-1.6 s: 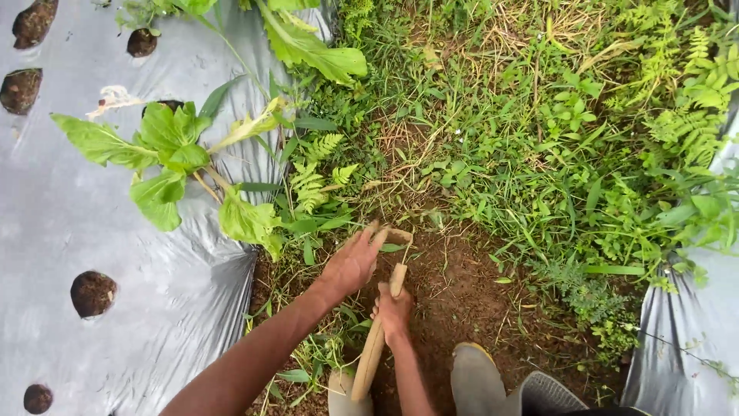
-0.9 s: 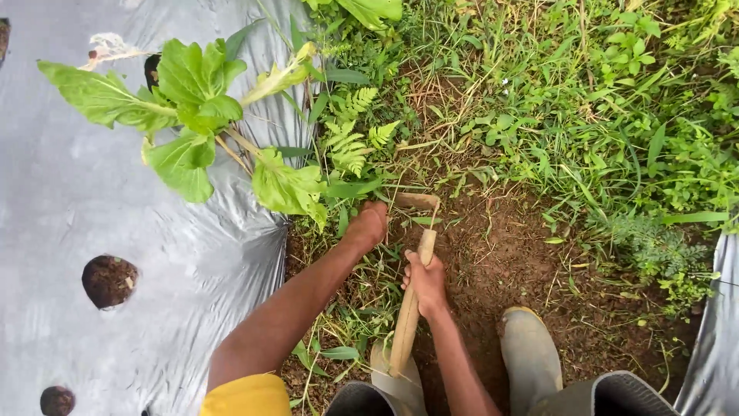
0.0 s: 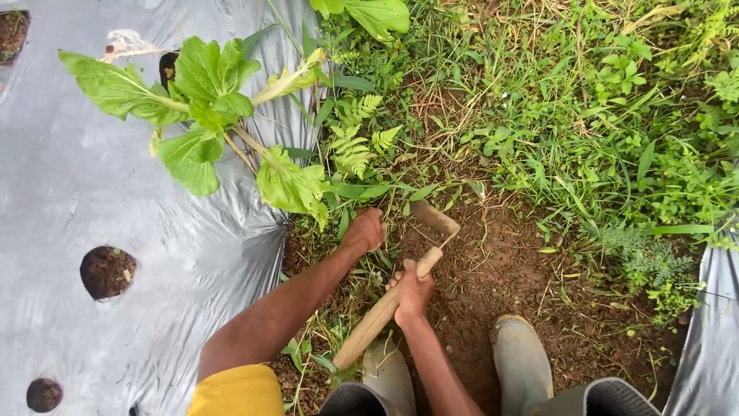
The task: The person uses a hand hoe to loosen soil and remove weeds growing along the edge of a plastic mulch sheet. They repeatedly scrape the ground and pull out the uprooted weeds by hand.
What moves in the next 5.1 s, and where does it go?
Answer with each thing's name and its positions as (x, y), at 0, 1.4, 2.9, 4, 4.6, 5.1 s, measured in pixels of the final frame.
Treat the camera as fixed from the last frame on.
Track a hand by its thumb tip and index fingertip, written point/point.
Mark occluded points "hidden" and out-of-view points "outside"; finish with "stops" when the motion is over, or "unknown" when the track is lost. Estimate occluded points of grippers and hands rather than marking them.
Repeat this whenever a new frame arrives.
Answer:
hand hoe with wooden handle: (410, 277) (424, 278) (455, 272) (420, 297) (423, 291) (431, 296)
left hand: (386, 238)/(380, 229) (386, 241)/(379, 230) (377, 242)/(386, 216) (371, 303)/(368, 297) (371, 250)/(376, 240) (399, 269)/(394, 248)
right hand: (406, 261)/(405, 266) (425, 257)/(423, 261) (447, 251)/(451, 257) (414, 283)/(413, 287) (412, 281)/(412, 284) (423, 287)/(425, 291)

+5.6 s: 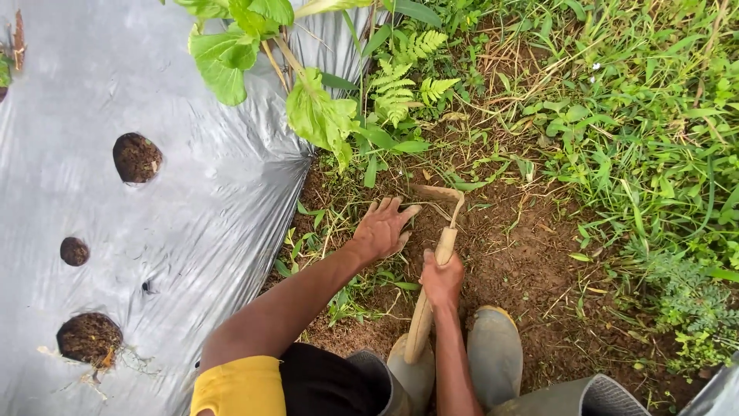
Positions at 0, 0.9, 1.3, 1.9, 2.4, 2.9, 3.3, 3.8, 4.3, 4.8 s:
hand hoe with wooden handle: (436, 265) (427, 265) (418, 257) (443, 257) (436, 259) (453, 257) (416, 267) (419, 269) (422, 265) (412, 257)
left hand: (407, 231)/(407, 208) (411, 227)/(398, 209) (403, 228)/(393, 210) (398, 214)/(387, 212) (394, 223)/(384, 217) (385, 226)/(381, 219) (385, 212)/(372, 219) (362, 228)/(347, 231) (373, 236)/(367, 200) (372, 254)/(366, 226)
right hand: (432, 255)/(433, 259) (428, 258)/(427, 260) (417, 252)/(417, 254) (437, 244)/(440, 249) (429, 242)/(432, 244) (449, 237)/(452, 243) (410, 252)/(410, 252) (412, 256)/(413, 257) (412, 249)/(414, 252) (400, 245)/(403, 247)

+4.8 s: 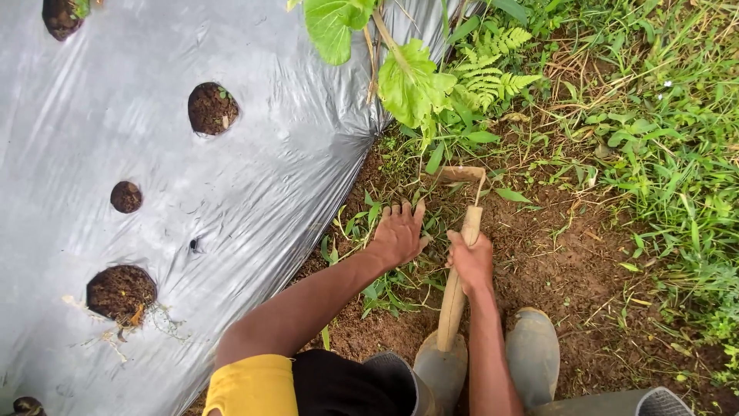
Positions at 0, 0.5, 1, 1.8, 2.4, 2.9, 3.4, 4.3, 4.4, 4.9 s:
hand hoe with wooden handle: (464, 248) (465, 262) (493, 268) (454, 255) (477, 225) (464, 214) (467, 220) (462, 226) (469, 234) (470, 234)
clump of long-leaved grassy weeds: (448, 132) (448, 132) (448, 132) (448, 132) (372, 132) (355, 165) (361, 184) (366, 217) stops
left hand: (426, 240)/(419, 213) (441, 214)/(436, 179) (433, 204)/(434, 200) (429, 228)/(445, 222) (382, 192)/(400, 159) (404, 198)/(401, 195) (417, 190)/(418, 205) (417, 211)/(409, 215) stops
right hand: (453, 235)/(455, 238) (456, 249)/(461, 251) (476, 261)/(479, 263) (447, 240)/(447, 244) (469, 202)/(470, 210) (451, 197)/(448, 201) (455, 209)/(455, 214) (451, 217)/(452, 219) (457, 226)/(458, 230) (458, 224)/(459, 228)

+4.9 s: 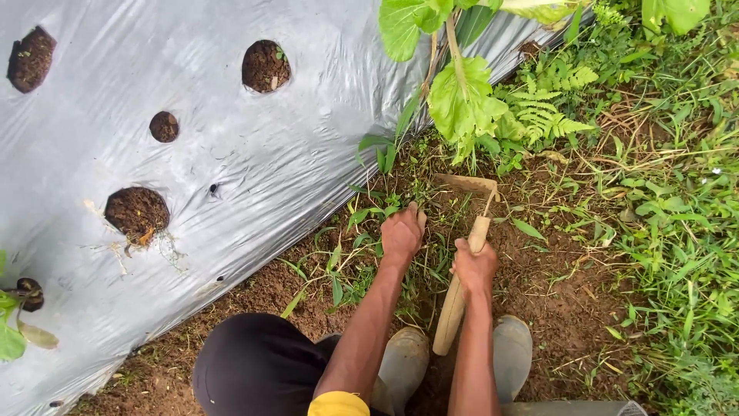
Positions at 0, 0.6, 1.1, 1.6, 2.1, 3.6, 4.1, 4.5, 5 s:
hand hoe with wooden handle: (470, 255) (490, 247) (488, 241) (480, 243) (474, 251) (454, 246) (475, 245) (466, 251) (479, 243)
left hand: (426, 218)/(418, 218) (424, 222)/(418, 220) (423, 222)/(416, 220) (429, 222)/(423, 226) (431, 225)/(422, 227) (418, 196)/(407, 194) (419, 193)/(415, 194) (418, 198)/(414, 198) (421, 201)/(411, 197)
right hand: (461, 242)/(461, 246) (482, 225)/(482, 229) (480, 224)/(479, 227) (471, 228)/(469, 230) (465, 242)/(464, 245) (447, 235)/(447, 237) (469, 233)/(470, 235) (457, 237)/(457, 239) (470, 229)/(471, 232)

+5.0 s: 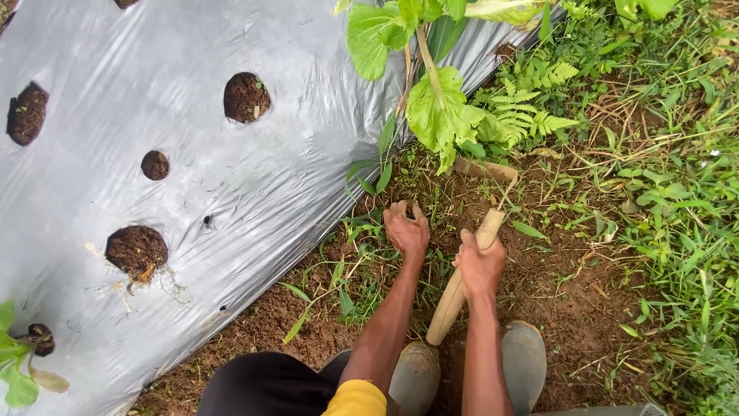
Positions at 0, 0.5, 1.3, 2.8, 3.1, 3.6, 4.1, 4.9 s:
hand hoe with wooden handle: (477, 250) (483, 244) (468, 254) (460, 259) (469, 256) (463, 260) (472, 258) (485, 261)
right hand: (467, 235)/(468, 239) (478, 230)/(473, 235) (455, 240)/(459, 243) (451, 250)/(451, 252) (463, 238)/(463, 238) (451, 255)/(454, 260) (462, 251)/(462, 250) (478, 250)/(478, 251)

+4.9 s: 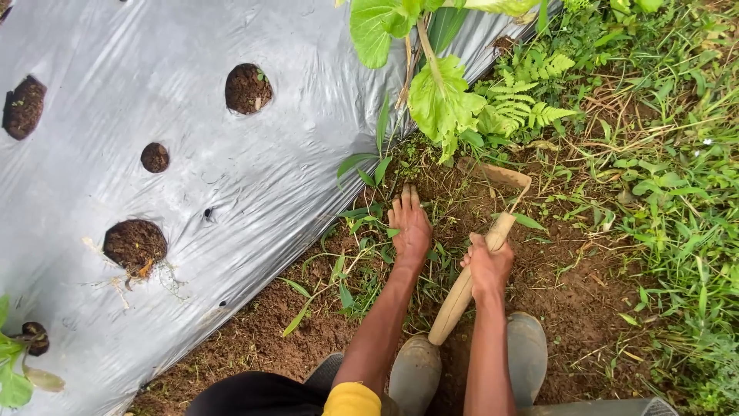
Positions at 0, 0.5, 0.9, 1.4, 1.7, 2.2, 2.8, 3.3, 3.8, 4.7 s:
hand hoe with wooden handle: (484, 252) (488, 253) (464, 251) (452, 253) (467, 244) (488, 241) (485, 237) (486, 230) (486, 231) (450, 236)
left hand: (417, 215)/(413, 191) (415, 199)/(422, 197) (422, 201)/(413, 191) (423, 213)/(413, 203) (417, 224)/(409, 215) (420, 247)/(420, 239) (391, 225)/(390, 233) (405, 207)/(403, 220) (403, 209)/(410, 207) (396, 184)/(404, 180)
right hand: (477, 241)/(477, 242) (478, 237)/(480, 241) (457, 236)/(457, 238) (441, 242)/(443, 246) (459, 226)/(460, 232) (477, 219)/(478, 222) (482, 219)/(481, 221) (488, 216)/(486, 218) (478, 216)/(478, 217) (440, 224)/(440, 226)

